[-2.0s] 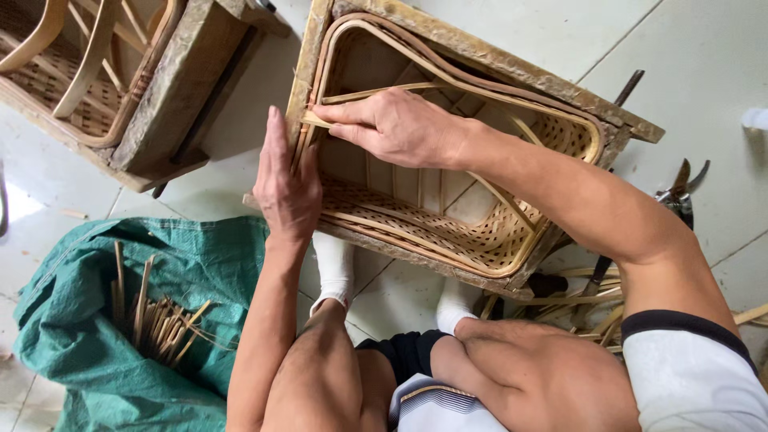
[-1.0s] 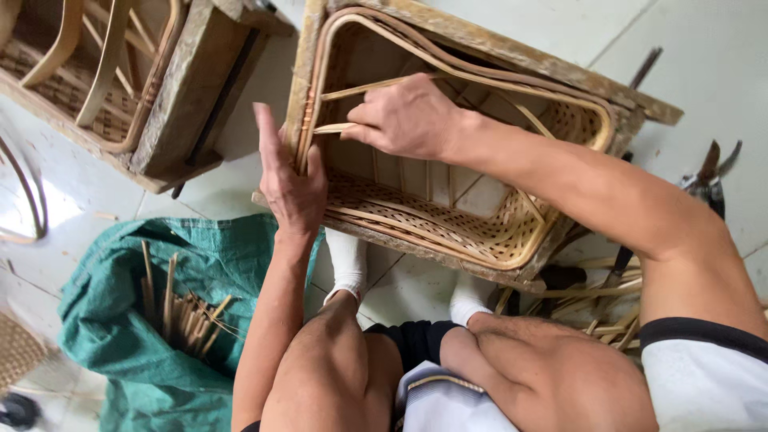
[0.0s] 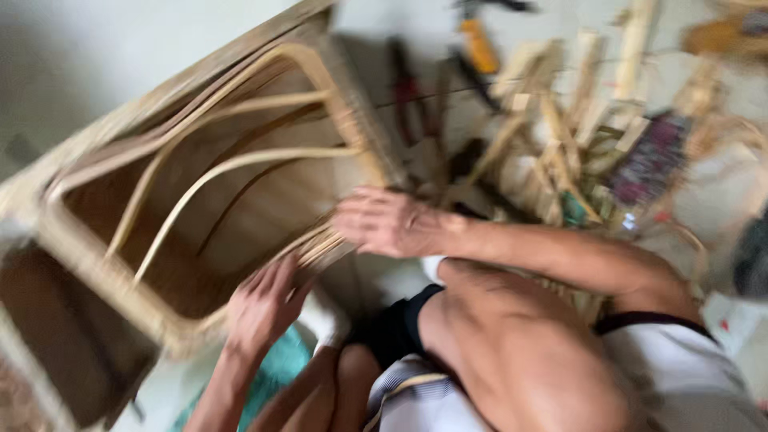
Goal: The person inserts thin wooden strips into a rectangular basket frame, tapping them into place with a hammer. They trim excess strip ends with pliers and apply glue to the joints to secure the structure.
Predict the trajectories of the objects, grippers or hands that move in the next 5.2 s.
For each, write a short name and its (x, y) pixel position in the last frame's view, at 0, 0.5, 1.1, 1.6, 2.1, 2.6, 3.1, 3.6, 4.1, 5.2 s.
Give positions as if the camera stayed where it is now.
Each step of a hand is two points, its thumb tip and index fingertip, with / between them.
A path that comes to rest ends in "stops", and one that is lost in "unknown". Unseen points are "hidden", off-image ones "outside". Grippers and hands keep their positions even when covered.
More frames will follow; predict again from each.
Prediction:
woven basket in wooden frame: (216, 192) (227, 191) (228, 191) (228, 189) (230, 189) (230, 189) (229, 187) (226, 189) (225, 189) (233, 177)
flat yellowish bamboo strip: hidden (490, 92) (490, 92) (524, 96) (603, 133) (557, 112) (549, 68) (542, 27) (592, 42) (592, 42)
left hand: (311, 281)/(294, 256) (316, 275)/(298, 252) (317, 276)/(299, 255) (318, 273)/(301, 252) (320, 273)/(303, 251) (318, 273)/(303, 253) (322, 273)/(304, 251) (314, 276)/(296, 255) (316, 275)/(297, 254) (328, 267)/(310, 240)
right hand: (369, 246)/(342, 219) (492, 158)/(485, 155) (536, 69)/(546, 73) (537, 63)/(534, 63) (667, 25)/(673, 14) (504, 114)/(508, 117) outside (557, 36)/(575, 17) (503, 137)/(513, 134) (428, 35)/(425, 38)

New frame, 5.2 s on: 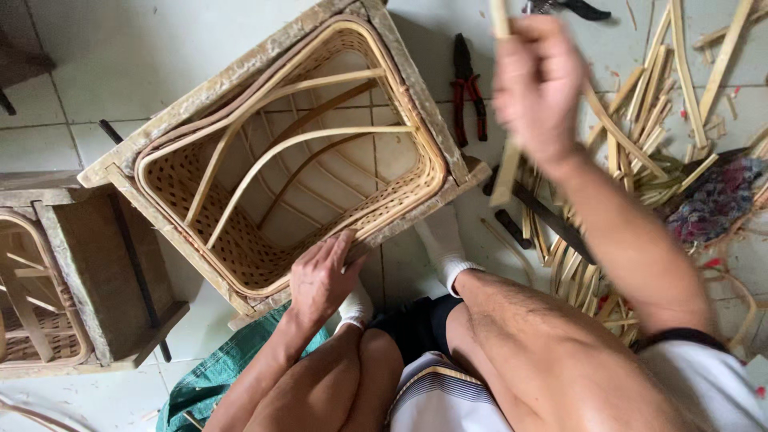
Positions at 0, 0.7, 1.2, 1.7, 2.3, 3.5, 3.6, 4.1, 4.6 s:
woven basket in wooden frame: (288, 158) (296, 159) (294, 155) (300, 164) (300, 167) (310, 163) (311, 163) (307, 163) (302, 186)
pale bamboo rib strip: (508, 102) (388, 79) (374, 86) (373, 91) (378, 101) (377, 95) stops
left hand: (362, 259)/(350, 231) (361, 261)/(351, 228) (333, 217)/(338, 198) (309, 75)/(254, 71) (306, 72)/(252, 71) (238, 126)/(193, 95) (243, 126)/(196, 98) (255, 108)/(208, 95) (232, 125)/(205, 115)
right hand: (508, 44)/(503, 47) (365, 50)/(359, 12) (340, 61)/(331, 23) (338, 74)/(325, 43) (337, 79)/(325, 53) (538, 95)/(544, 92) (513, 82)/(509, 75) (259, 77)/(267, 103) (377, 65)/(364, 73)

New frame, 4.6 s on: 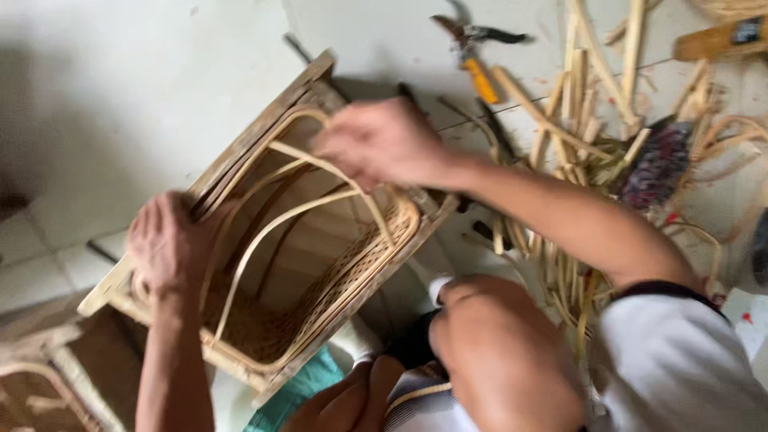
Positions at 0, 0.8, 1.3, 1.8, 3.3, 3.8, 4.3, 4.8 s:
woven basket in wooden frame: (288, 240) (293, 221) (290, 230) (293, 231) (301, 227) (301, 229) (297, 214) (298, 214)
knife with wooden handle: (502, 142) (516, 98) (339, 46) (340, 35) (394, 19) (526, 123) (504, 124) (504, 124)
left hand: (211, 205)/(184, 203) (257, 172)/(196, 168) (249, 169)/(223, 143) (261, 159)/(233, 151) (250, 171)/(205, 180) (232, 206)/(172, 174) (188, 185)/(171, 169) (233, 190)/(185, 175)
right hand: (336, 141)/(326, 146) (508, 99)/(508, 100) (319, 96)/(285, 79) (322, 82)/(307, 66) (347, 76)/(345, 69) (513, 119)/(508, 115) (309, 179)/(302, 162) (234, 184)/(203, 148)

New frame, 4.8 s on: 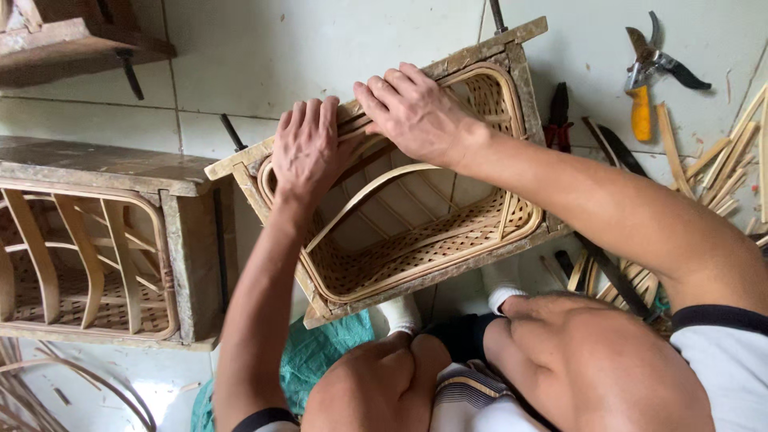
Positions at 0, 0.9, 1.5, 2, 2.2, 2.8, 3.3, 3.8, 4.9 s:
woven basket in wooden frame: (402, 182) (379, 201) (391, 184) (392, 183) (393, 182) (392, 187) (380, 194) (388, 195) (398, 184)
brown bamboo rib strip: hidden hidden (463, 161) (439, 175) (435, 175) (431, 184) (449, 195) stops
tan bamboo rib strip: hidden hidden hidden hidden hidden hidden hidden (653, 228) (396, 186)
left hand: (363, 136)/(329, 103) (334, 144)/(316, 125) (352, 133)/(333, 110) (355, 130)/(334, 102) (356, 129)/(334, 100) (351, 134)/(334, 117) (392, 298)/(387, 252) (401, 311)/(397, 273) (363, 271)/(370, 237)
right hand: (368, 131)/(361, 84) (600, 143)/(604, 142) (430, 124)/(426, 88) (407, 151)/(404, 120) (398, 152)/(393, 120) (386, 160)/(381, 125) (619, 235)/(626, 248) (667, 200)/(675, 196) (369, 162)/(363, 133)

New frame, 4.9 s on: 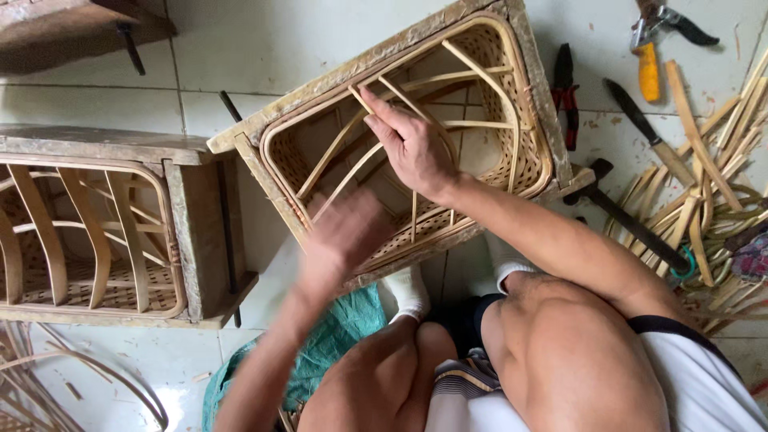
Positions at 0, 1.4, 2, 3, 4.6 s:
woven basket in wooden frame: (402, 144) (372, 166) (424, 128) (439, 127) (439, 127)
tan bamboo rib strip: (401, 146) (446, 141) stops
tan bamboo rib strip: hidden hidden (699, 142) (394, 144) (389, 150)
left hand: (369, 237)/(376, 199) (351, 299)/(343, 269) (407, 265)/(399, 243) (379, 225)/(372, 205) (358, 239)/(370, 217)
right hand: (373, 122)/(366, 93) (636, 187)/(639, 203) (765, 53)/outside (351, 118)/(342, 91) (624, 81)/(613, 61)

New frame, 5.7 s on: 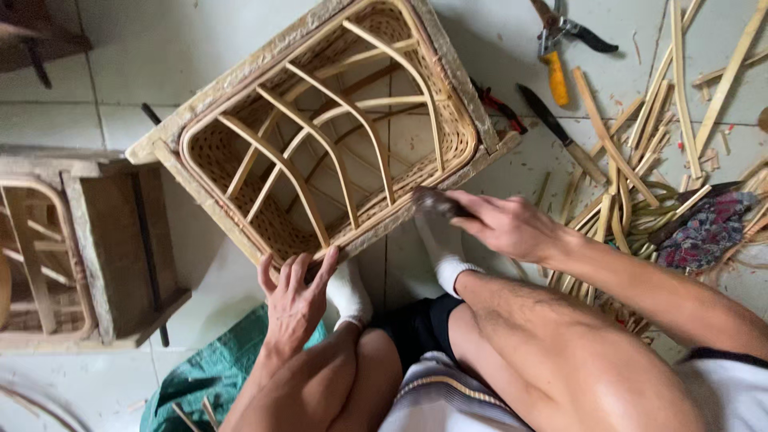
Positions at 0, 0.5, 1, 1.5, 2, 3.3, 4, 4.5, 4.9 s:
woven basket in wooden frame: (326, 130) (327, 135) (331, 129) (342, 116) (327, 139) (327, 141) (331, 143) (328, 130) (315, 112)
dark hammer: (468, 214) (507, 187) (392, 233) (282, 247) (301, 44) (377, 21) (392, 10) (249, 46) outside
left hand: (317, 276)/(333, 249) (326, 280)/(313, 251) (284, 264)/(255, 235) (261, 249)/(268, 230) (175, 65)/(190, 90) (292, 253)/(287, 238) (328, 290)/(331, 248) (326, 261)/(314, 231) (276, 244)/(277, 220)
right hand: (459, 229)/(452, 193) (505, 205)/(499, 181) (405, 259)/(378, 225) (306, 266)/(282, 233) (309, 55)/(296, 37) (374, 37)/(367, 11) (380, 36)/outside (263, 77)/(246, 57) outside

